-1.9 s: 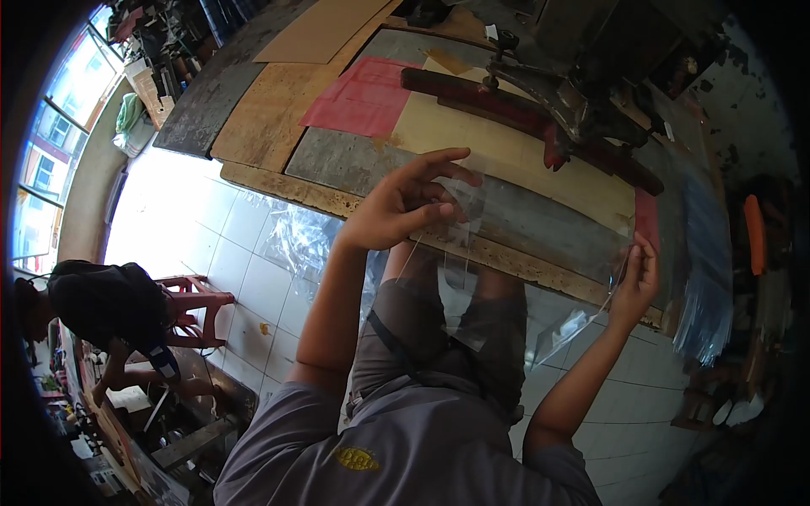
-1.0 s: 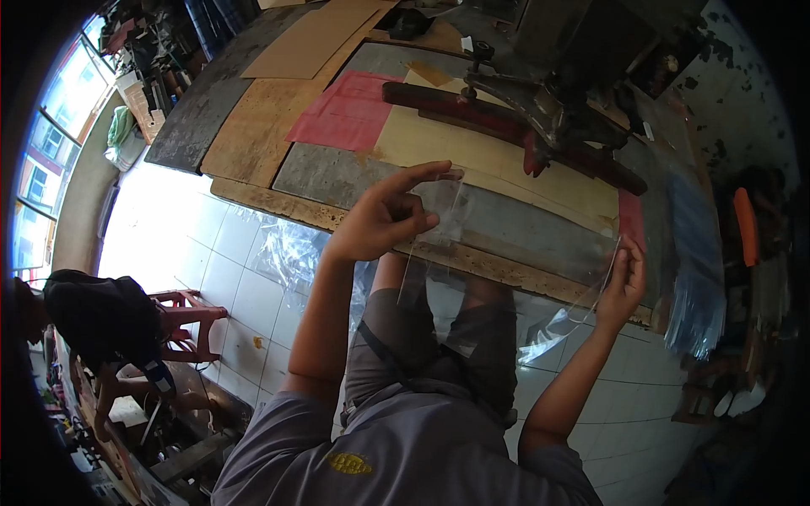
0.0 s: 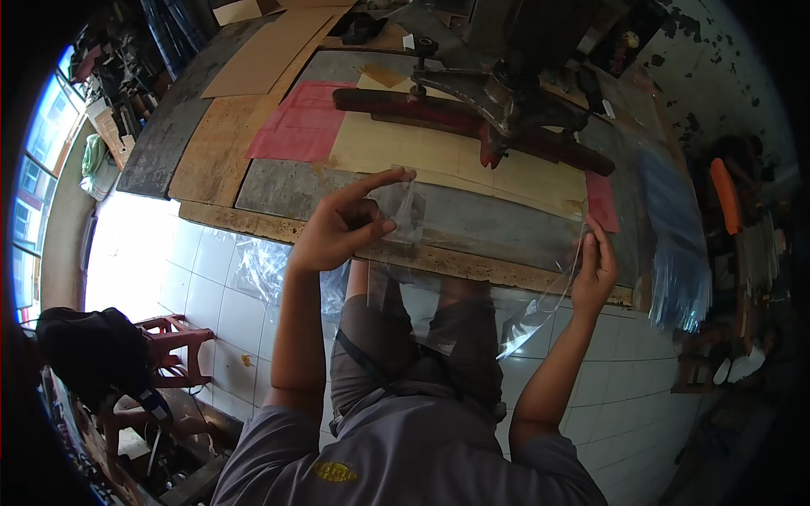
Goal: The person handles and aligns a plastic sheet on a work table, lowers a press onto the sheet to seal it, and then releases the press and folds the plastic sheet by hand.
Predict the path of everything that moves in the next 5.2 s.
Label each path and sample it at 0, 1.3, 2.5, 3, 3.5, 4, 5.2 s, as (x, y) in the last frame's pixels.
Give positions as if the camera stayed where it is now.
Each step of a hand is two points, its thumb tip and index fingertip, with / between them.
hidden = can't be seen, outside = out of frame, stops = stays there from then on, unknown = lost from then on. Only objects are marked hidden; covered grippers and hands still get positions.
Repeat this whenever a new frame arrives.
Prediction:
clear plastic sheet: (478, 253) (483, 251) (486, 267) (484, 268) (486, 266) (482, 264) (502, 347)
left hand: (389, 227)/(397, 171) (391, 242)/(395, 162) (160, 435)/outside outside outside (469, 403)/(463, 361) (350, 402)/(427, 376)
right hand: (591, 234)/(587, 218) (592, 233)/(590, 218) (591, 231)/(588, 218) (592, 230)/(589, 216) (597, 232)/(593, 218) (633, 280)/(633, 261) (589, 365)/(640, 357)

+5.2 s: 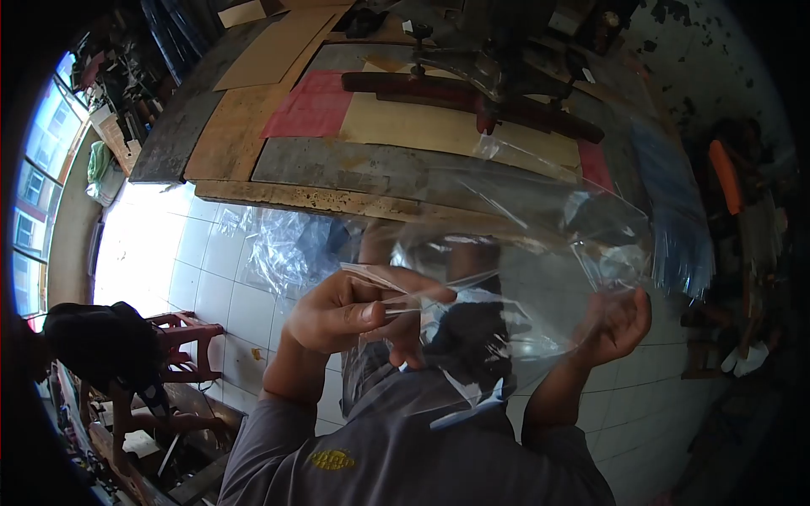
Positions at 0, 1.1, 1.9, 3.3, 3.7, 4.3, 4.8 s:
clear plastic sheet: (506, 272) (542, 305) (518, 328) (505, 322) (504, 333) (520, 310) (517, 307)
left hand: (362, 307)/(436, 294) (460, 263)/(471, 294) (463, 321)/(468, 318) (517, 308)/(527, 298) (521, 304)/(524, 287) (510, 296)/(506, 272) (513, 300)/(512, 282)
right hand: (595, 305)/(644, 295) (572, 322)/(628, 326) (589, 333)/(592, 330) (533, 304)/(539, 288) (538, 300)/(544, 293) (560, 296)/(567, 291) (548, 291)/(557, 281)

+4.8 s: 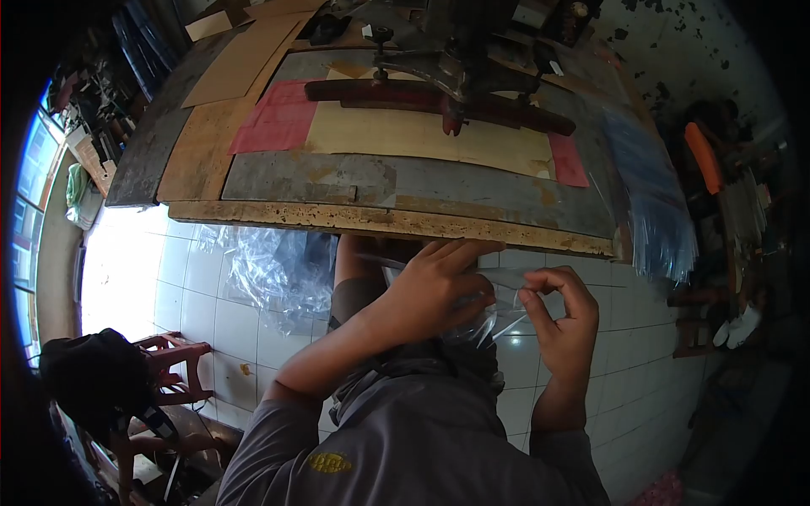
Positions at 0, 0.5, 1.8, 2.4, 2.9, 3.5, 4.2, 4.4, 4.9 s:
clear plastic sheet: (494, 310) (493, 326) (497, 324) (524, 287) (517, 268) (458, 260) (460, 248) stops
left hand: (489, 303)/(487, 285) (505, 301)/(506, 289) (504, 309)/(506, 293) (428, 279)/(421, 271) (429, 227)/(423, 183) (388, 171)/(384, 153) (386, 176)/(385, 149) (385, 176)/(387, 151) (383, 182)/(382, 152)
right hand: (524, 292)/(533, 281) (518, 299)/(527, 284) (525, 289)/(529, 279) (641, 265)/(636, 260) (643, 222)/(634, 218) (554, 183)/(549, 180) (563, 186)/(559, 182) stops

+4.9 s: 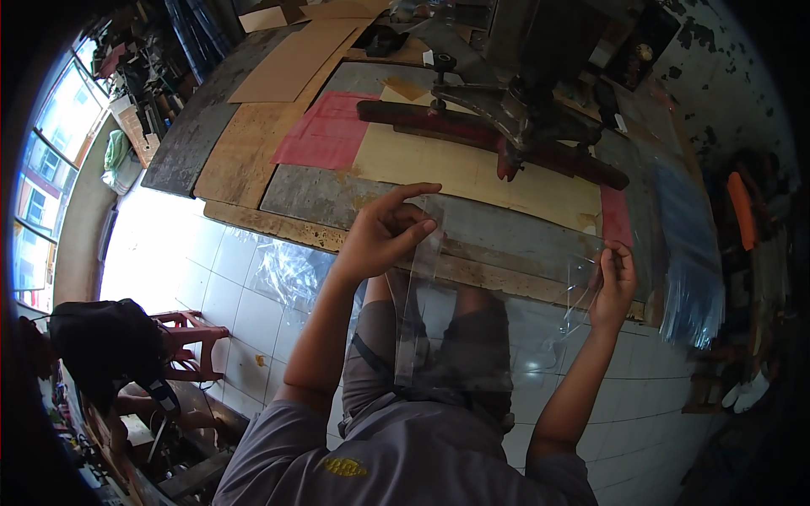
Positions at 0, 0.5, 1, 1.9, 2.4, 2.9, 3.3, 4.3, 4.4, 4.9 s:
clear plastic sheet: (494, 301) (493, 301) (490, 301) (481, 288) (490, 288) (494, 284) (494, 283) (500, 302) (496, 289) (488, 256)
left hand: (430, 226)/(432, 192) (426, 213)/(428, 197) (419, 209)/(421, 190) (416, 206)/(418, 189) (422, 212)/(424, 193) (424, 212)/(424, 192) (423, 212)/(423, 191) (429, 194)/(420, 164) (430, 180)/(421, 154) (423, 162)/(427, 157)
right hand: (608, 250)/(607, 243) (608, 256)/(609, 247) (595, 259)/(597, 244) (570, 292)/(576, 286) (594, 283)/(601, 285) (595, 279)/(603, 281) (595, 280)/(605, 279) (599, 219)/(607, 216) (592, 205)/(600, 203) (578, 194)/(579, 189)

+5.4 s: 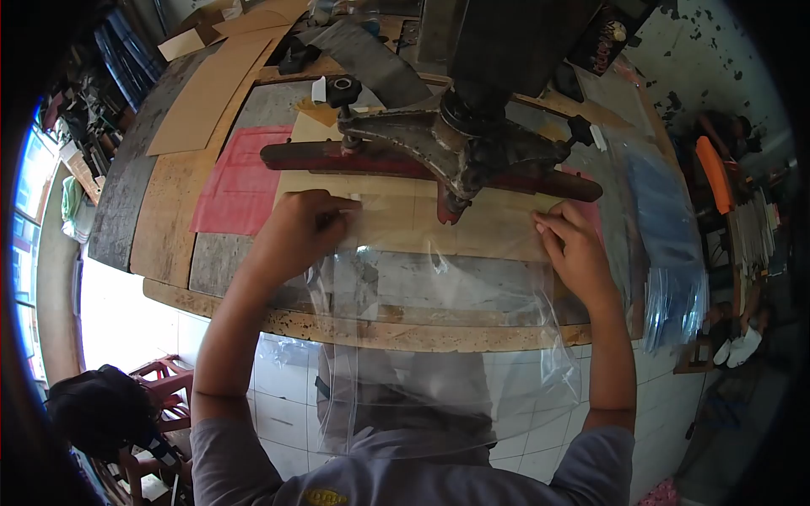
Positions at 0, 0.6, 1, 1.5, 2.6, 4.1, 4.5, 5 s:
clear plastic sheet: (440, 316) (441, 302) (441, 301) (438, 304) (438, 302) (442, 294) (444, 289) (439, 300)
left hand: (346, 216)/(349, 205) (342, 208)/(351, 193) (343, 201)/(350, 189) (342, 201)/(349, 187) (342, 198)/(349, 186) (347, 199)/(348, 187) (346, 199)/(350, 187) (303, 271)/(300, 243)
right hand: (542, 230)/(537, 217) (539, 222)/(535, 206) (542, 218)/(538, 204) (543, 214)/(537, 200) (546, 214)/(539, 195) (543, 216)/(541, 201) (545, 217)/(542, 203) (577, 290)/(575, 271)

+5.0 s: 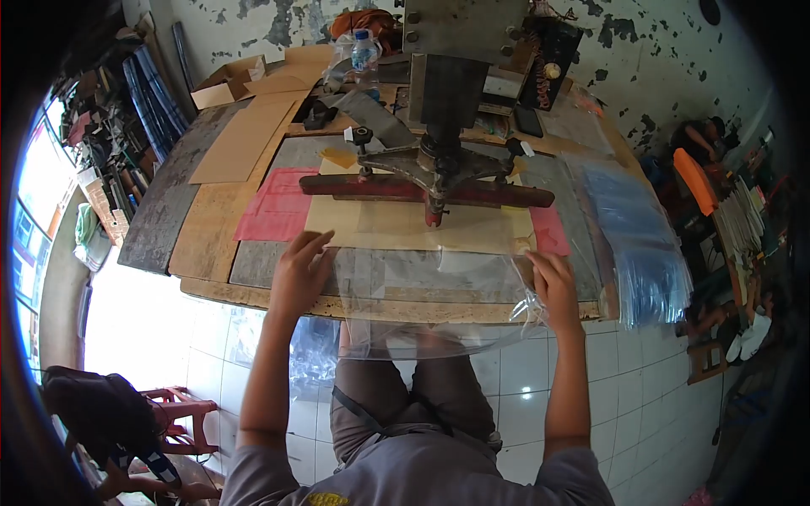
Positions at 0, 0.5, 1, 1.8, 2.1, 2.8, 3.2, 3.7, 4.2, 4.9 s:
left hand: (331, 255)/(330, 235) (327, 320)/(305, 301) (330, 311)/(307, 304) stops
right hand: (540, 267)/(535, 252) (531, 325)/(558, 305) (528, 325)/(555, 304) (525, 323)/(555, 304) (531, 328)/(555, 304) (527, 325)/(553, 303) (528, 325)/(552, 303) (529, 325)/(553, 303) (529, 329)/(552, 303) (557, 284)/(553, 272)

